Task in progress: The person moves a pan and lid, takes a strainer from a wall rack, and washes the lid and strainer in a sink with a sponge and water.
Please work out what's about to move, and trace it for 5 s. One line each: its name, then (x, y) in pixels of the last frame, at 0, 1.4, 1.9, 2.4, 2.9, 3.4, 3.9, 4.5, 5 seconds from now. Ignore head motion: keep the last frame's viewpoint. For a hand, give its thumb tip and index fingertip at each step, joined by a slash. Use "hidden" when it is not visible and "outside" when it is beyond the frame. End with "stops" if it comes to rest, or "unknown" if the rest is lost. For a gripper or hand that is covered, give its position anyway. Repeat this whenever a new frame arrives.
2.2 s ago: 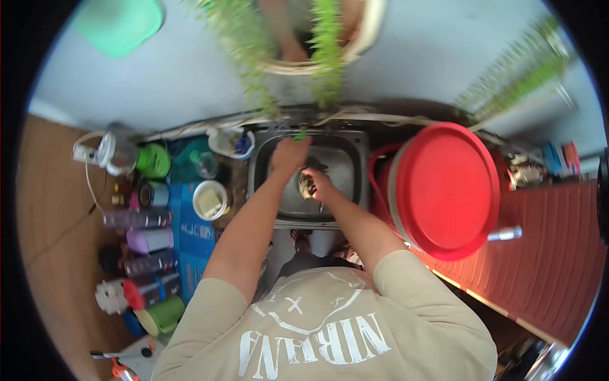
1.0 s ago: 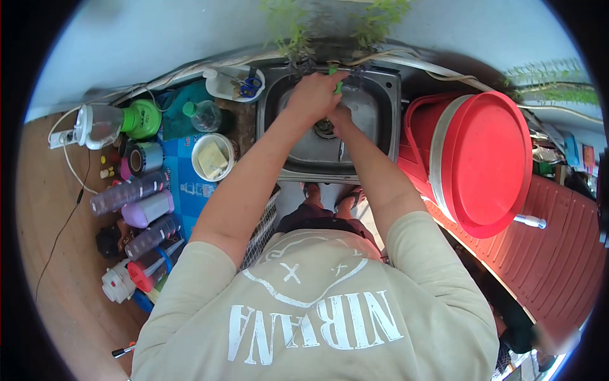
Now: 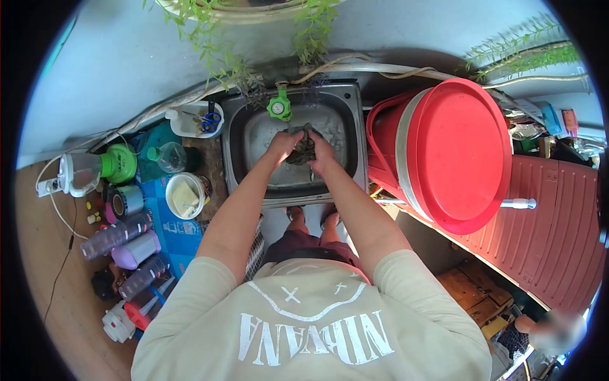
dark grey-green cloth: (303, 143) (308, 137) (303, 135) (272, 137) (288, 136) (299, 135) (291, 141) (286, 137) (277, 149)
left hand: (300, 133)/(299, 141) (304, 130)/(317, 126) (273, 120)/(273, 111) (268, 113)/(262, 99) (278, 124)/(289, 102) (289, 135)/(289, 130) (278, 124)/(272, 122) (274, 134)/(275, 143) (265, 142)/(259, 138)
right hand: (311, 131)/(307, 134) (304, 127)/(308, 121) (315, 129)/(306, 131) (279, 120)/(270, 122) (284, 134)/(284, 125) (307, 134)/(305, 130) (294, 122)/(294, 122) (286, 125)/(284, 133) (279, 132)/(279, 134)

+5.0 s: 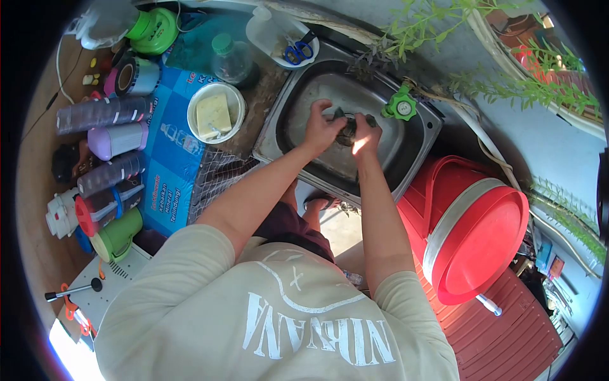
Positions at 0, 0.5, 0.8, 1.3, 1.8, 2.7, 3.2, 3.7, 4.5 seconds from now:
dark grey-green cloth: (347, 129) (352, 116) (357, 123) (356, 136) (358, 129) hidden hidden hidden (226, 179)
left hand: (346, 117)/(338, 106) (354, 114)/(343, 122) (358, 131)/(349, 126) (354, 149)/(359, 143) (350, 118)/(351, 125) (387, 191)/(412, 195) (406, 201)/(409, 196) (398, 190)/(422, 201) (186, 181)/(198, 180)
right hand: (358, 113)/(356, 114) (363, 113)/(359, 115) (359, 115)/(348, 110) (347, 118)/(339, 116) (357, 122)/(357, 128) (359, 159)/(353, 150) (375, 168)/(371, 157) (404, 139)/(396, 134) (338, 158)/(333, 159)

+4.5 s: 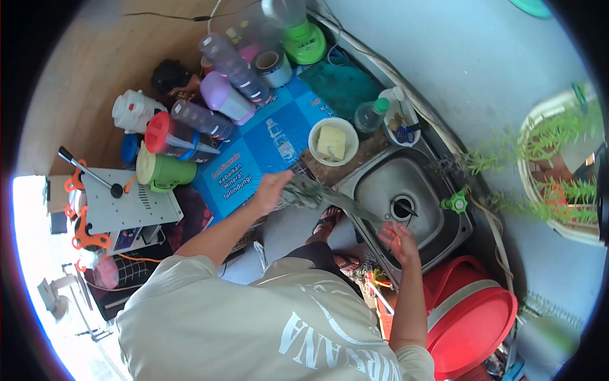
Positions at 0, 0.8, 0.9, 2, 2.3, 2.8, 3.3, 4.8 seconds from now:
dark grey-green cloth: (309, 193) (252, 143) stops
small metal mesh strainer: (407, 212) (408, 213) (408, 212) (412, 206) (408, 207) (405, 210) (416, 216) (436, 236)
pale yellow sponge: (331, 143) (331, 143) (331, 143) (338, 149) (340, 150) (339, 127) (420, 205) (437, 235)
left hand: (288, 174)/(294, 180) (309, 161)/(313, 150) (326, 153)/(333, 144) (356, 160)/(356, 148) (333, 165)/(344, 138) (336, 136)/(340, 127) (412, 207)/(420, 203) (434, 234)/(442, 231)
right hand: (398, 222)/(393, 222) (393, 243)/(396, 246) (392, 244)/(394, 247) (421, 221)/(415, 224) (420, 231)/(418, 234) (416, 238)/(416, 242) (423, 246)/(425, 252) (440, 246)/(436, 245)

